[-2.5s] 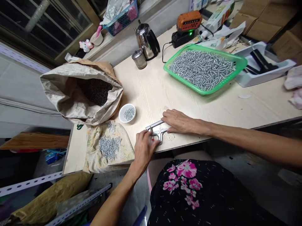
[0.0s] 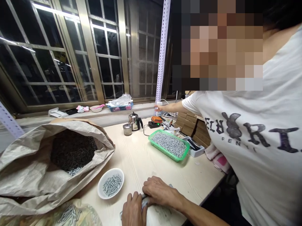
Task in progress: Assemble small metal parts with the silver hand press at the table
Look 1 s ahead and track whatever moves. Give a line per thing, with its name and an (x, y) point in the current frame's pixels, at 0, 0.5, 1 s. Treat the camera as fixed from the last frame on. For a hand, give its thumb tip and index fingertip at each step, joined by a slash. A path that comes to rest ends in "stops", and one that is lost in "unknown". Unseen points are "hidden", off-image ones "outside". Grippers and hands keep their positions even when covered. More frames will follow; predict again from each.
left hand: (141, 203)/(144, 201) (140, 208)/(143, 197) (146, 217)/(144, 196)
right hand: (146, 209)/(148, 197) (143, 215)/(148, 198) (145, 193)/(144, 192)

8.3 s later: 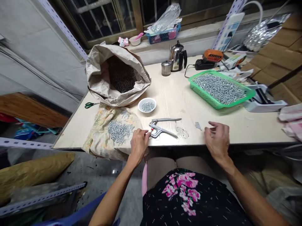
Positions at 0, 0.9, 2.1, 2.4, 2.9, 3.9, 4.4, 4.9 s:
silver hand press: (159, 127) (169, 127) (177, 129) (177, 129) (177, 126) stops
small metal pin: hidden hidden hidden hidden (138, 124) (142, 128) (153, 130) (163, 132)
left hand: (149, 133)/(148, 132) (168, 131)/(164, 135) (133, 121)/(133, 123) (132, 126)/(131, 128) (139, 120)/(139, 122) (145, 126)/(143, 128) (130, 129)/(127, 130) (166, 131)/(162, 133)
right hand: (205, 129)/(206, 124) (179, 128)/(178, 129) (184, 133)/(182, 130) (183, 133)/(181, 130) (181, 130)/(176, 125) (144, 127)/(143, 129) (136, 126)/(132, 124) (184, 133)/(180, 127)

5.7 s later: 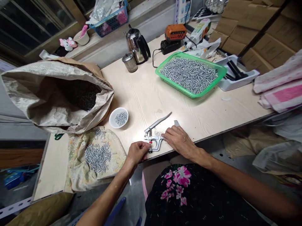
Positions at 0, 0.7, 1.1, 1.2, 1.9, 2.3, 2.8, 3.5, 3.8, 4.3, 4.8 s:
silver hand press: (155, 134) (155, 135) (155, 135) (155, 136) (156, 137) (155, 138) (164, 133) (163, 134) (154, 137) (153, 133) (153, 141)
left hand: (154, 143)/(150, 148) (155, 146)/(151, 150) (156, 146)/(151, 150) (156, 146)/(150, 151) (155, 147)/(152, 152) (150, 143)/(149, 145) (163, 140)/(162, 125) (166, 138)/(164, 130) (120, 151)/(122, 148) (113, 158)/(117, 159) (129, 150)/(131, 150)
right hand: (165, 137)/(164, 139) (166, 138)/(163, 139) (166, 137)/(163, 139) (165, 138)/(164, 139) (166, 141)/(156, 122) (164, 139)/(160, 128) (168, 137)/(164, 129) (167, 136)/(164, 129) (166, 139)/(161, 133) (151, 143)/(151, 145) (123, 131)/(121, 132)

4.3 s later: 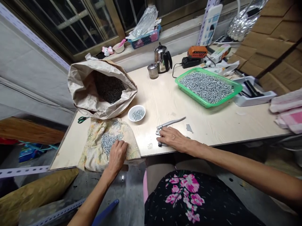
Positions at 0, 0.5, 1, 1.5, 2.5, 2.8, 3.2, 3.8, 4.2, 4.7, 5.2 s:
silver hand press: (167, 129) (165, 137) (167, 132) (167, 130) (166, 132) (166, 133) (167, 134) (170, 133) (175, 133) (174, 133) (166, 135)
small metal pin: hidden (144, 142) (157, 140) (162, 139) (161, 144) (161, 143) (162, 144) hidden hidden hidden hidden
left hand: (126, 146)/(128, 148) (144, 140)/(144, 141) (159, 138)/(156, 140) (164, 136)/(160, 140) (163, 142)/(160, 146) (166, 141)/(160, 145) (165, 143)/(161, 146) (170, 140)/(166, 131) (174, 138)/(176, 131) (174, 137)/(175, 130) (160, 144)/(157, 149)
right hand: (162, 139)/(162, 141) (143, 121)/(140, 122) (177, 138)/(175, 136) (179, 134)/(178, 139) (180, 134)/(178, 138) (180, 135)/(177, 138) (177, 139)/(173, 122) (175, 136)/(175, 130) (179, 136)/(178, 134) (179, 136)/(176, 132) (176, 139)/(176, 140)

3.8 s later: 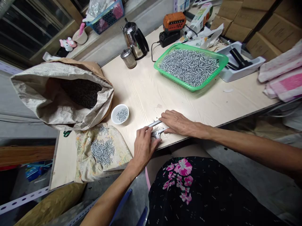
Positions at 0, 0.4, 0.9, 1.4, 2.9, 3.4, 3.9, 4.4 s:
left hand: (158, 138)/(153, 128) (163, 134)/(164, 125) (162, 133)/(162, 124) (151, 142)/(148, 148) (110, 142)/(112, 143) (151, 140)/(148, 142) (154, 139)/(149, 144) (155, 142)/(151, 145)
right hand: (163, 130)/(162, 124) (167, 130)/(166, 128) (167, 130)/(163, 126) (164, 134)/(165, 135) (166, 133)/(167, 132) (166, 132)/(166, 131) (167, 131)/(166, 133) (168, 130)/(166, 133)

